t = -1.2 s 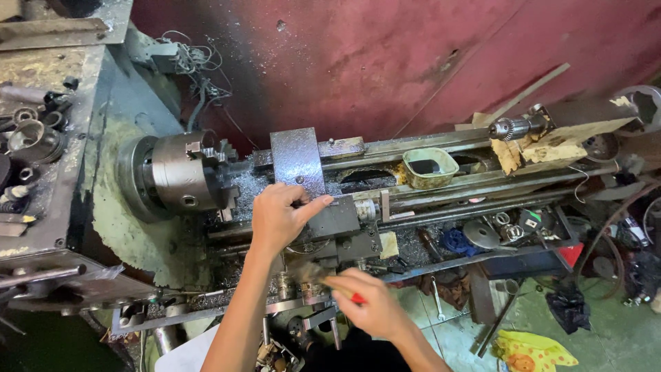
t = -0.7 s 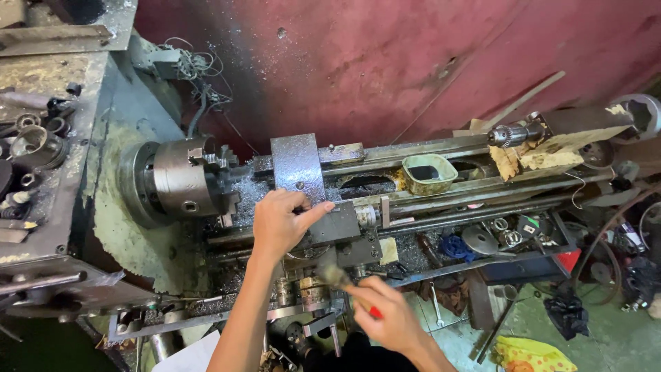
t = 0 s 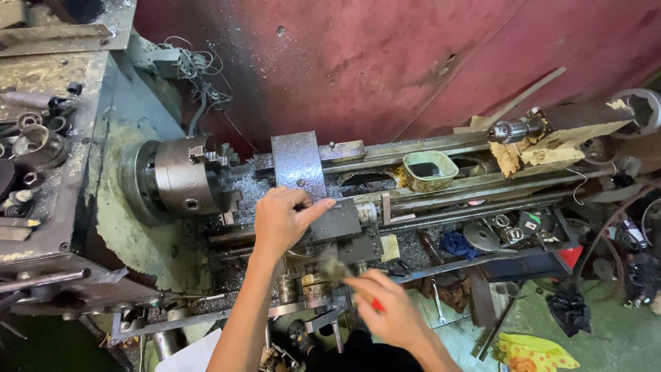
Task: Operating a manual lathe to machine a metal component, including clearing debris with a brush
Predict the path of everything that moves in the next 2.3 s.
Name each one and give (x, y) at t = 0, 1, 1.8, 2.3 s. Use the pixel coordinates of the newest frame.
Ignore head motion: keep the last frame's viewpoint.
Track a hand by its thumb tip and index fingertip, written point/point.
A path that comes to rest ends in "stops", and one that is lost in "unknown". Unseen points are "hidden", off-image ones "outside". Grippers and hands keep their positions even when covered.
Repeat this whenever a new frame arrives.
red-handled paintbrush: (349, 282) (375, 261) (365, 279) (360, 272)
right hand: (356, 301)/(344, 280) (382, 272)/(378, 258) (369, 290)/(365, 275) (361, 280)/(356, 263)

